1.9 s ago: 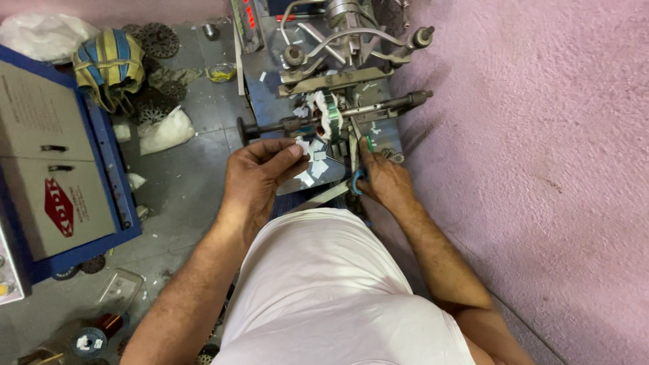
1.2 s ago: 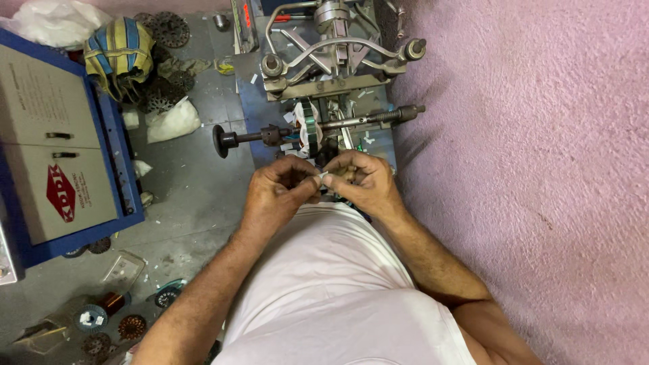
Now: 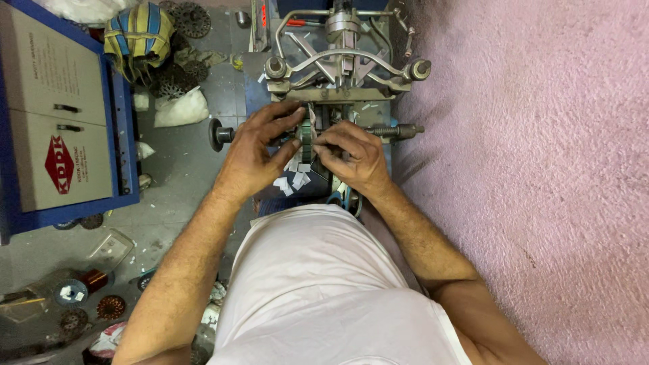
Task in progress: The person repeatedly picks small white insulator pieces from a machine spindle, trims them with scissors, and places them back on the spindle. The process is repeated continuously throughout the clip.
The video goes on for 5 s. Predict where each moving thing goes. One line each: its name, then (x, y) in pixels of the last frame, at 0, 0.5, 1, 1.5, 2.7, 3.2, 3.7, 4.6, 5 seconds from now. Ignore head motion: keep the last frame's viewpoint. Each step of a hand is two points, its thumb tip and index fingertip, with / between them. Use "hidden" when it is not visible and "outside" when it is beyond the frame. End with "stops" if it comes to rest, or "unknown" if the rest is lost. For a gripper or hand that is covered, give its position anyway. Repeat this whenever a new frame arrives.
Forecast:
blue-handled scissors: (343, 193) (343, 193) (343, 193) (343, 193) (351, 180) (351, 176) (352, 188) (345, 228) (279, 212)
green stator with white insulation: (305, 136) (307, 130) (303, 130) (305, 120) (315, 134) (305, 130) stops
small white insulator piece: hidden hidden hidden hidden hidden hidden hidden (234, 175) (205, 181)
left hand: (300, 147)/(303, 110) (299, 139)/(301, 105) (297, 138)/(299, 107) (302, 144)/(289, 124) (309, 153)/(292, 120) (280, 193)/(276, 179) (279, 186)/(278, 175) (229, 177)/(231, 173) (203, 186)/(200, 168)
right hand: (315, 150)/(319, 139) (322, 147)/(325, 122) (312, 141)/(313, 132) (319, 144)/(317, 132) (344, 200)/(349, 187) (341, 200)/(356, 175) (353, 207)/(360, 186) (349, 266)/(346, 223) (285, 256)/(283, 202)

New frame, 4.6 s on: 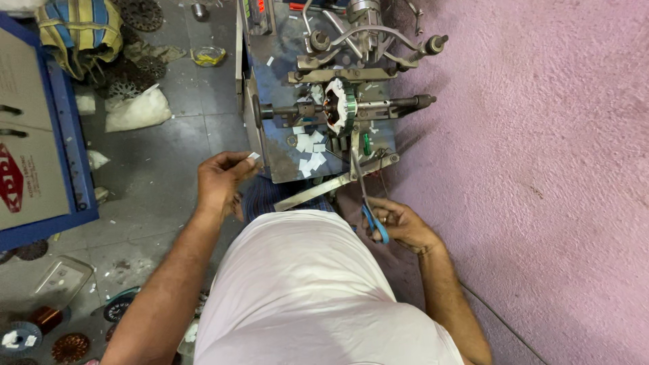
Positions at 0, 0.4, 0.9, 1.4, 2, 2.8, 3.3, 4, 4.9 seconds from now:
blue-handled scissors: (366, 201) (306, 187) (221, 180) (208, 177) (204, 172) (320, 195) (368, 155) (402, 137) (402, 137)
small white insulator piece: (253, 156) (247, 149) (193, 134) (187, 129) (184, 126) (235, 129) (320, 145) (345, 149) (355, 141)
left hand: (249, 158)/(249, 155) (247, 153)/(241, 136) (192, 139)/(186, 125) (182, 135)/(179, 122) (179, 132)/(176, 121) (227, 134)/(231, 129) (316, 147)/(314, 141) (339, 152)/(338, 146) (342, 142)/(335, 120)
right hand: (375, 235)/(364, 198) (322, 225)/(310, 177) (253, 217)/(239, 162) (244, 212)/(232, 160) (243, 209)/(230, 157) (337, 229)/(324, 178) (362, 184)/(365, 149) (352, 155)/(351, 144) (358, 149)/(361, 136)

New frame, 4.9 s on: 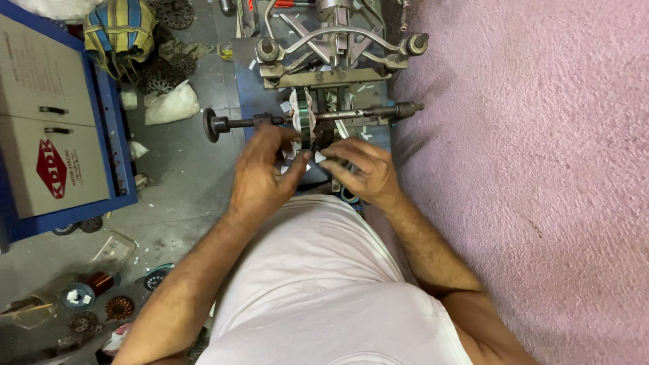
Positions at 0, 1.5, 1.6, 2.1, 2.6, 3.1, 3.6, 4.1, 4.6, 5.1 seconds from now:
blue-handled scissors: (347, 189) (347, 189) (347, 189) (347, 189) (347, 189) (347, 189) (347, 189) (331, 170) (323, 178) (332, 185)
small white insulator piece: (319, 157) hidden (308, 121) (311, 123) hidden hidden hidden hidden hidden hidden
left hand: (305, 159)/(296, 135) (301, 143)/(289, 89) (295, 134)/(287, 88) (294, 124)/(289, 86) (295, 123)/(294, 86) (296, 121)/(289, 87) (265, 159)/(261, 145) (283, 180)/(283, 165) (280, 180)/(279, 169) (266, 192)/(268, 184)
right hand: (324, 166)/(326, 151) (312, 130)/(308, 112) (315, 131)/(312, 107) (314, 123)/(314, 113) (316, 123)/(313, 114) (313, 126)/(311, 111) (355, 163)/(359, 150) (351, 187)/(363, 159) (354, 191)/(360, 161) (365, 191)/(371, 162)

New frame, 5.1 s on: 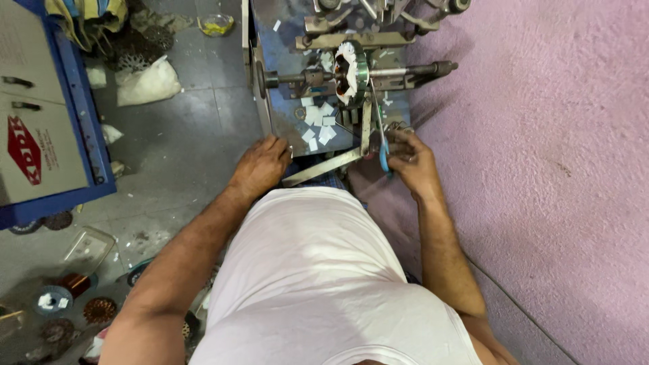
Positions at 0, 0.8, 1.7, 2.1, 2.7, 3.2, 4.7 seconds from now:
blue-handled scissors: (381, 132) (300, 152) (226, 145) (226, 146) (352, 176) (385, 125) (406, 113)
small white insulator piece: (290, 151) (256, 114) (186, 105) (187, 108) (241, 114) (322, 111) (364, 81)
left hand: (286, 163)/(287, 155) (251, 121)/(249, 107) (184, 111)/(182, 102) (186, 113)/(184, 103) (232, 118)/(236, 116) (315, 114)/(315, 110) (350, 79)/(351, 45)
right hand: (386, 159)/(390, 130) (308, 198)/(302, 142) (248, 191)/(234, 136) (248, 194)/(235, 137) (357, 204)/(348, 157) (366, 146)/(381, 120) (366, 90)/(370, 78)

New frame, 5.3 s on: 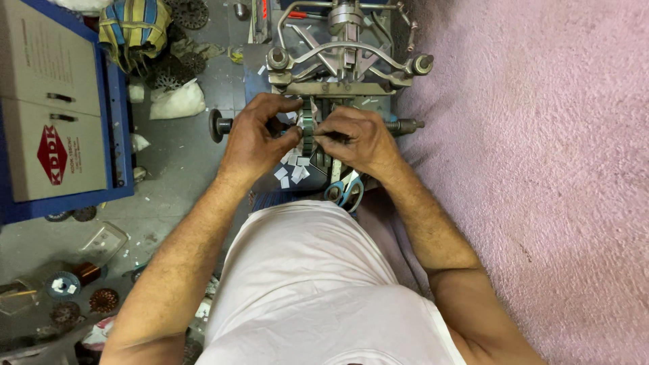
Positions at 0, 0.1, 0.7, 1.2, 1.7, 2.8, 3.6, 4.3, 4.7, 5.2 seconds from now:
left hand: (297, 132)/(298, 101) (297, 133)/(296, 102) (300, 129)/(298, 101) (304, 130)/(303, 100) (303, 129)/(302, 102) (296, 133)/(295, 106) (291, 130)/(293, 106) (280, 134)/(281, 122) (281, 137)/(280, 123) (292, 146)/(287, 131)
right hand: (320, 141)/(320, 130) (319, 141)/(319, 130) (322, 140)/(324, 115) (328, 137)/(329, 124) (329, 136)/(328, 125) (318, 132)/(316, 127) (318, 137)/(317, 128) (302, 136)/(303, 127) (302, 143)/(302, 130) (312, 144)/(314, 132)

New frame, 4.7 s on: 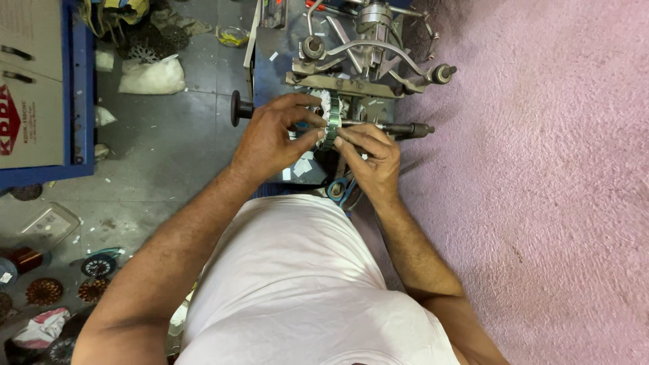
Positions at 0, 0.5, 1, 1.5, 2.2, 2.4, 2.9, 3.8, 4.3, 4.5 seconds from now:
blue-handled scissors: (349, 180) (349, 180) (349, 180) (349, 180) (349, 180) (349, 180) (349, 180) (374, 171) (378, 208) (355, 201)
green stator with white insulation: (329, 120) (336, 120) (349, 123) (353, 121) (348, 125) (347, 126) (347, 127) (344, 123) stops
left hand: (320, 134)/(320, 121) (327, 143)/(325, 129) (342, 147)/(348, 131) (341, 153)/(354, 133) (350, 163)/(346, 141) (351, 159)/(346, 138) (352, 150)/(344, 126) (298, 177)/(296, 172) (288, 177)/(284, 173) (293, 186)/(286, 184)
right hand: (338, 141)/(339, 129) (346, 143)/(350, 131) (360, 149)/(365, 135) (379, 166)/(382, 156) (360, 157)/(367, 141) (358, 157)/(365, 141) (365, 155)/(370, 136) (363, 194)/(378, 172) (374, 249)/(367, 209) (341, 235)/(348, 191)

